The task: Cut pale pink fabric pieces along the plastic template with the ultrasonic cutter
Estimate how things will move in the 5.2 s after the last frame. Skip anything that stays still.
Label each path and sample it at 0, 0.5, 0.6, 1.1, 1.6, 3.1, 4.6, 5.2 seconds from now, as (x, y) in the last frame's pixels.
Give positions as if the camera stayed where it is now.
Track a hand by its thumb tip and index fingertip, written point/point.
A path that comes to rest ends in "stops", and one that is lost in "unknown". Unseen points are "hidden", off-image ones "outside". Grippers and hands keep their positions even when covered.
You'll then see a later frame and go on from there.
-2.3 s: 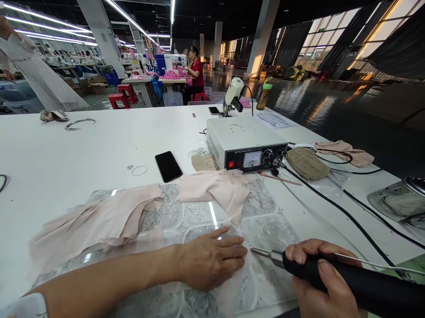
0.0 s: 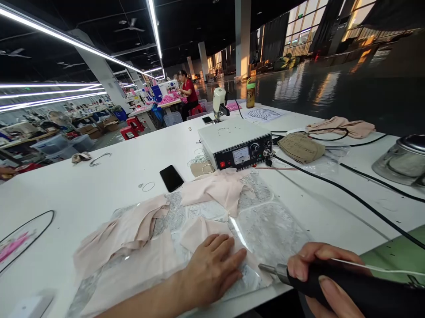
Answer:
black handheld ultrasonic cutter: (335, 286) (330, 277) (326, 269) (298, 252) (294, 251) (276, 235) (357, 278) (385, 298)
sheer pale pink fabric piece: (222, 243) (220, 240) (219, 240) (217, 239) (217, 238) (218, 240) (234, 250) (217, 248)
left hand: (241, 275)/(246, 254) (258, 299)/(256, 258) (258, 301)/(256, 259) (260, 300)/(254, 259) (263, 301)/(253, 257) (264, 306)/(255, 258) (242, 269)/(250, 259) (246, 240)/(245, 242)
right hand: (318, 269)/(322, 261) (326, 267)/(327, 258) (323, 261)/(325, 255) (292, 238)/(299, 237) (284, 239)/(293, 237) (266, 226)/(273, 224) (354, 261)/(354, 252) (366, 274)/(362, 262)

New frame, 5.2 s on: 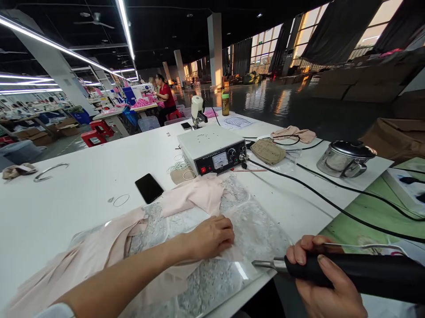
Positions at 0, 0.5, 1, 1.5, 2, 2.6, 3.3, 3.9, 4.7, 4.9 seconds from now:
black handheld ultrasonic cutter: (335, 270) (343, 273) (334, 268) (331, 268) (323, 265) (321, 263) (316, 260) (312, 255) (308, 253) (306, 252)
sheer pale pink fabric piece: (203, 258) (211, 254) (211, 254) (209, 254) (207, 258) (207, 258) (207, 259) (207, 260) stops
left hand: (231, 243)/(229, 246) (235, 241)/(239, 239) (238, 240)/(240, 239) (238, 247)/(241, 249) stops
right hand: (322, 254)/(319, 244) (321, 256)/(321, 247) (319, 255)/(319, 246) (313, 252)/(315, 243) (314, 254)/(321, 249) (314, 252)/(315, 245) (310, 247)/(313, 242) (307, 246)/(313, 240) (302, 240)/(307, 239) (298, 240)/(303, 240)

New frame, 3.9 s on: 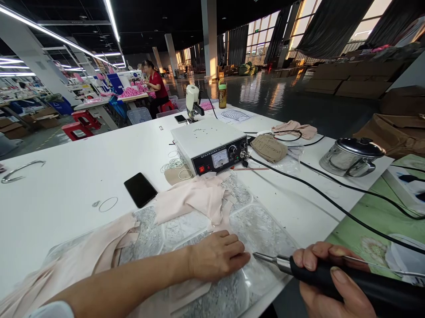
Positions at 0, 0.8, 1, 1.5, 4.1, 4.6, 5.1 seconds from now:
black handheld ultrasonic cutter: (337, 277) (334, 276) (333, 276) (336, 281) hidden hidden (309, 259)
sheer pale pink fabric piece: (209, 276) (210, 278) (210, 278) (209, 278) (226, 260) stops
left hand: (245, 260)/(245, 258) (244, 259)/(245, 257) (244, 260)/(246, 258) (244, 259)/(246, 257) (237, 268)/(249, 253) stops
right hand: (332, 267)/(336, 258) (326, 261)/(330, 258) stops

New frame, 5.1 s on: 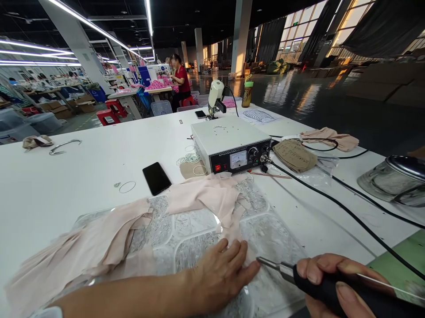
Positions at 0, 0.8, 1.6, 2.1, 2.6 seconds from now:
black handheld ultrasonic cutter: (337, 291) (329, 282) (322, 270) (344, 295) outside
sheer pale pink fabric piece: (234, 263) (232, 263) (232, 263) (235, 259) (243, 282)
left hand: (245, 276)/(257, 261) (242, 272)/(251, 258) (241, 277)/(250, 258) (234, 280)/(242, 270) (240, 306)/(250, 296)
right hand: (332, 272)/(340, 272) (317, 265)/(330, 267) (304, 251)/(315, 254) (325, 269)/(330, 270) (358, 313)/(363, 314)

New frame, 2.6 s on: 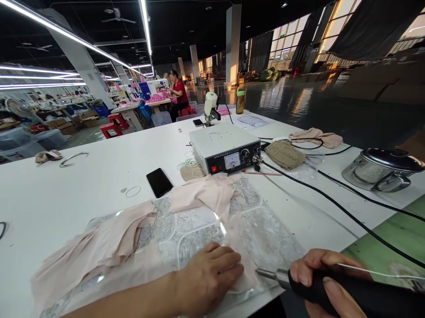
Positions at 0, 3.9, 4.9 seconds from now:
black handheld ultrasonic cutter: (335, 292) (290, 249) (280, 228)
left hand: (235, 283)/(244, 275) (237, 275)/(240, 267) (236, 278)/(240, 252)
right hand: (319, 268)/(324, 269) (284, 231)/(292, 232) (269, 218)/(276, 214)

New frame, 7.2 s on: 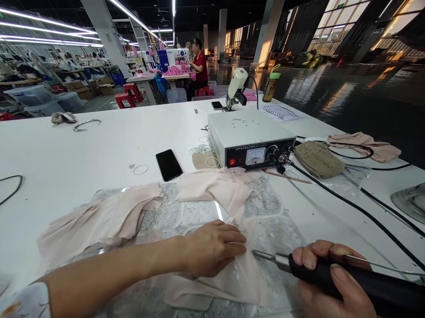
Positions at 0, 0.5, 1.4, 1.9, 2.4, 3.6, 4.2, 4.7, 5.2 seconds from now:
black handheld ultrasonic cutter: (335, 276) (346, 281) (335, 268) (332, 277) (332, 271) (332, 281) (327, 278) (323, 271) (320, 262)
left hand: (236, 257)/(245, 256) (240, 259)/(246, 259) (239, 258)/(238, 257) stops
right hand: (334, 264)/(339, 257) (333, 257)/(336, 257) (327, 254)/(337, 251) (332, 266)/(337, 264) (325, 257)/(337, 254) (325, 264)/(332, 264) (316, 263)/(325, 263) (307, 253)/(316, 257) (303, 243)/(313, 244)

